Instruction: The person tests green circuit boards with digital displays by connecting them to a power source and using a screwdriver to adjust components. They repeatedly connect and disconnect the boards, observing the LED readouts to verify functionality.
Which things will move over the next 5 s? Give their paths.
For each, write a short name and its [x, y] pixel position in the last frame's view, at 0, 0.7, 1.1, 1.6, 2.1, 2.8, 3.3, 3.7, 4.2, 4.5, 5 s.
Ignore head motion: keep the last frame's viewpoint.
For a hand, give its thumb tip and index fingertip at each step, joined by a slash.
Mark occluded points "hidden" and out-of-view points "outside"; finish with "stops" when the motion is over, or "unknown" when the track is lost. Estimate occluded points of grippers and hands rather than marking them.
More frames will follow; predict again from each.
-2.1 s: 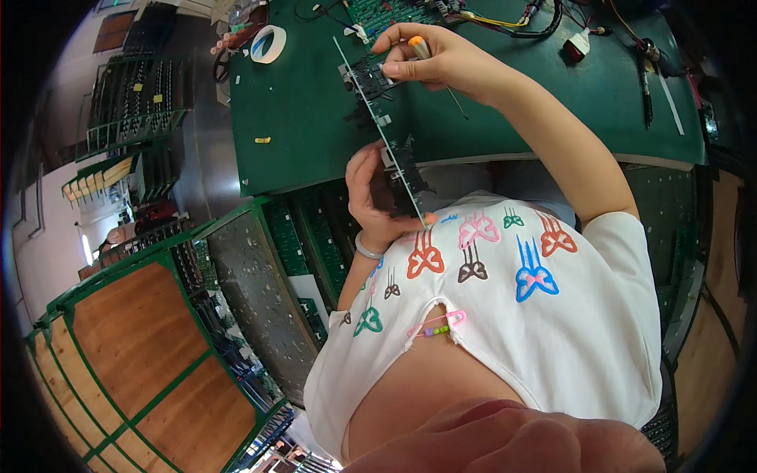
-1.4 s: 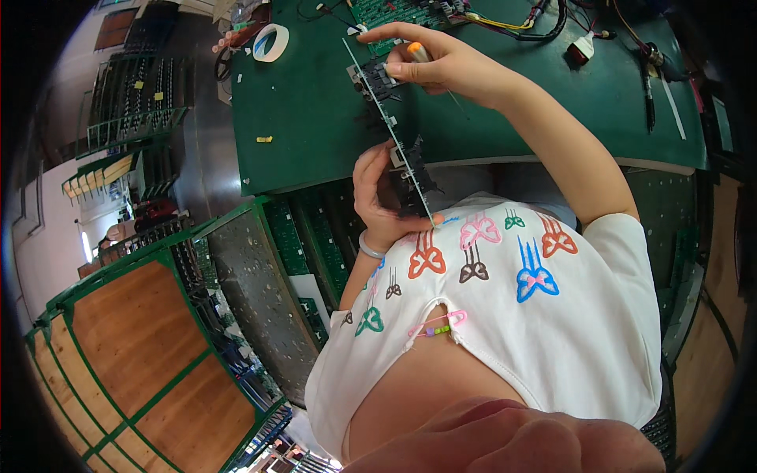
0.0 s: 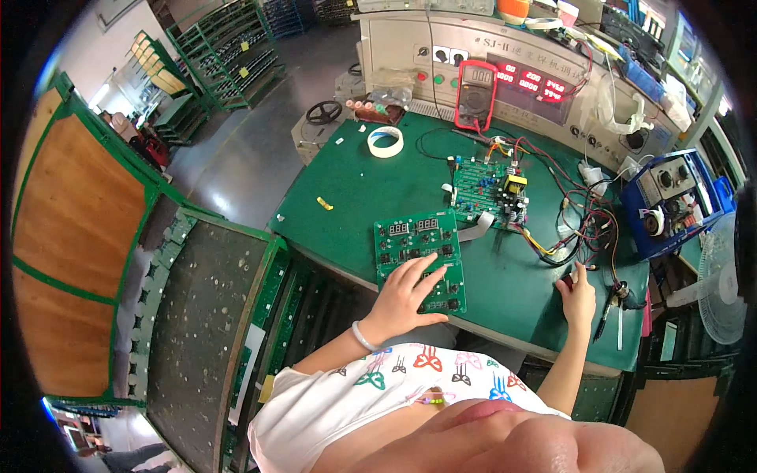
orange-handled screwdriver: [572, 277] [518, 256] [472, 240] [478, 248] [467, 254] stops
left hand: [444, 316]/[444, 268] [394, 252]/[391, 246] [389, 249]/[388, 245] [376, 249]/[379, 244] [380, 255]/[378, 252] stops
right hand: [562, 282]/[576, 264] [494, 255]/[493, 245] [460, 235]/[460, 233] [461, 244]/[465, 244] [450, 254]/[453, 245] stops

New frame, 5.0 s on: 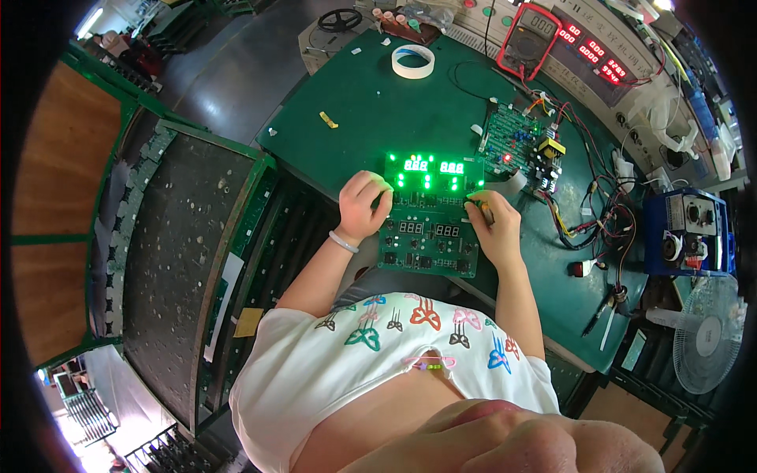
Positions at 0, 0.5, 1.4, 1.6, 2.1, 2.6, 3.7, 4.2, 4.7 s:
orange-handled screwdriver: [486, 212] [485, 211] [484, 210] [484, 211] [485, 212] [485, 212] [483, 204] [512, 199] [541, 195]
right hand: [469, 205]/[476, 197] [468, 204]/[473, 196] [469, 206]/[471, 197] [469, 206]/[471, 197] [469, 205]/[470, 195] [468, 205]/[470, 196] [470, 195]/[482, 204] [476, 194]/[485, 196] [525, 186]/[529, 189]

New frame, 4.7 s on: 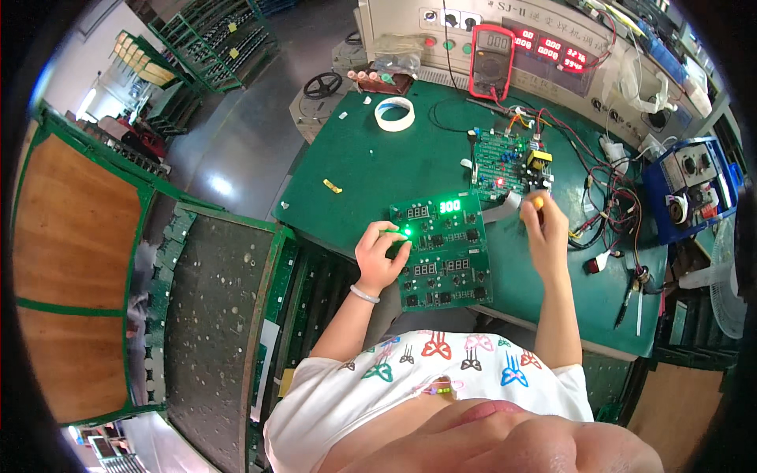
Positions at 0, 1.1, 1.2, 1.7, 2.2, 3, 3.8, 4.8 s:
orange-handled screwdriver: [539, 209] [507, 208] [507, 208] [512, 223] [500, 223] [487, 215] [485, 215] [659, 240]
left hand: [407, 244]/[401, 240] [402, 244]/[401, 238] [402, 245]/[401, 238] [402, 242]/[397, 239] [407, 242]/[397, 239] [415, 248]/[418, 225] [415, 246]/[422, 224] [394, 240]/[390, 219]
right hand: [522, 205]/[526, 207] [496, 204]/[498, 193] [496, 204]/[499, 193] [504, 221]/[507, 216] [482, 223]/[488, 216] [457, 220]/[491, 211] [450, 224]/[489, 208] [655, 232]/[662, 225]

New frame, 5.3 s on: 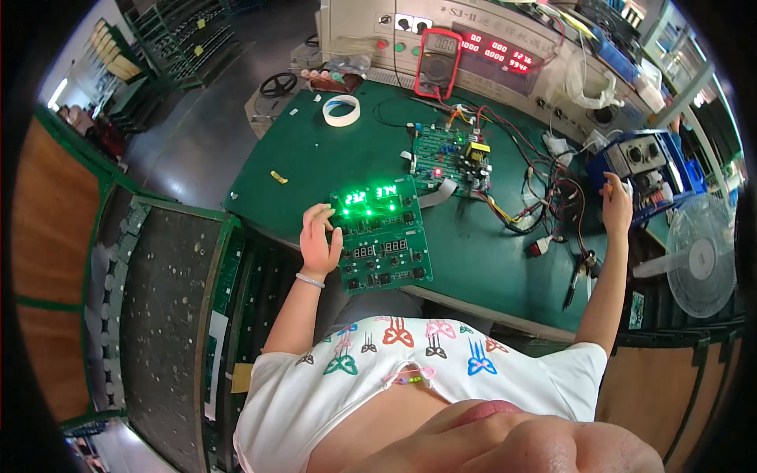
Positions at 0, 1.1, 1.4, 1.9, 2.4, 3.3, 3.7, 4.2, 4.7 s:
orange-handled screwdriver: [608, 188] [613, 192] [630, 174] hidden hidden hidden hidden hidden hidden
right hand: [605, 183]/[607, 171] [609, 183]/[610, 178] [624, 163]/[630, 170] [639, 141]/[649, 145] [630, 136]/[634, 141] [656, 142]/[666, 145] [662, 142]/[664, 140] [657, 138]/[660, 140] [658, 136]/[669, 144]

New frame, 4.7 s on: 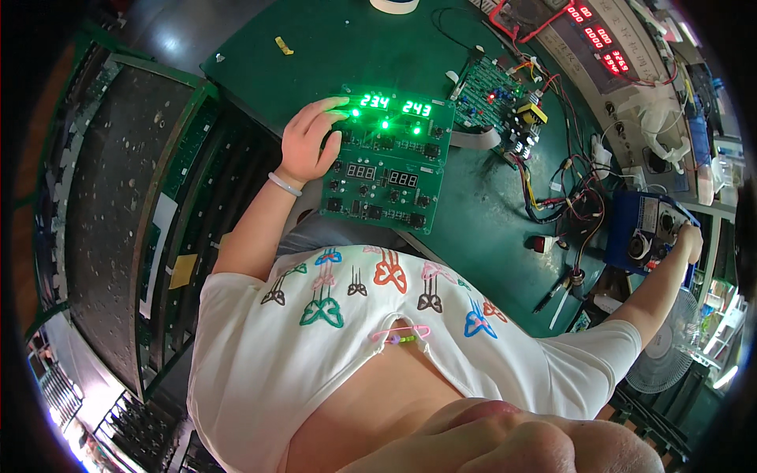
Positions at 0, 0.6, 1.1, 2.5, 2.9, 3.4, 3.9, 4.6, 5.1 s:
green circuit board with digital displays: [387, 160] [387, 159] [380, 159] [384, 154] [392, 153] [398, 146] [412, 185] [397, 181] [150, 114]
orange-handled screwdriver: hidden [499, 175] [453, 140] [460, 148] [459, 156] [457, 168] [455, 181] hidden hidden
gray ribbon cable: [478, 140] [478, 140] [478, 140] [478, 140] [478, 140] [478, 140] [487, 152] [479, 139] [458, 160]
left hand: [337, 131]/[341, 118] [340, 131]/[341, 114] [335, 132]/[335, 121] [331, 125]/[338, 113] [375, 183]/[381, 165] [388, 222]/[416, 178] [389, 257]/[408, 228] [386, 261]/[404, 233] [209, 162]/[161, 125]
right hand: [688, 218]/[692, 232] [475, 168]/[480, 158] [431, 129]/[447, 133] [439, 141]/[455, 134] [540, 239]/[554, 233] [538, 232]/[544, 232] [436, 167]/[446, 159] [443, 167]/[452, 148] [457, 156]/[449, 140]

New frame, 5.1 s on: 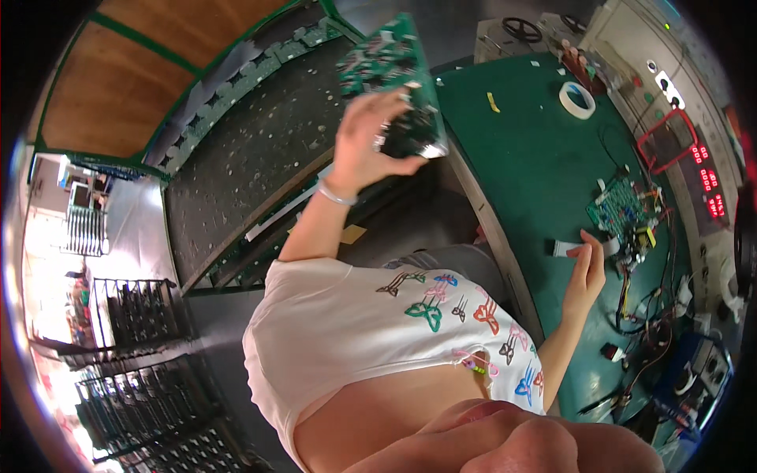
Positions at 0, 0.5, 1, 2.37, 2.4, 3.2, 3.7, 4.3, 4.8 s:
green circuit board with digital displays: [394, 86] [309, 87] [319, 68] [322, 59] [322, 59] hidden hidden hidden hidden
green circuit board with digital displays: hidden hidden hidden hidden hidden outside [391, 446] [380, 445] outside
orange-handled screwdriver: hidden hidden hidden hidden hidden [561, 428] hidden hidden [415, 455]
left hand: [416, 152]/[404, 100] [262, 77]/[279, 66] [272, 74]/[289, 66] [328, 84]/[293, 74] [328, 83]/[293, 74] [455, 57]/[464, 34] [585, 153]/[588, 152] [579, 170]/[587, 168] [568, 168]/[577, 168]
right hand: [587, 244]/[584, 231] [577, 244]/[573, 238] [577, 253]/[576, 248] [580, 276]/[581, 271] [581, 276]/[582, 271] [578, 421]/[565, 423] [407, 444]/[400, 442] [385, 438]/[391, 432] [412, 459]/[408, 457]

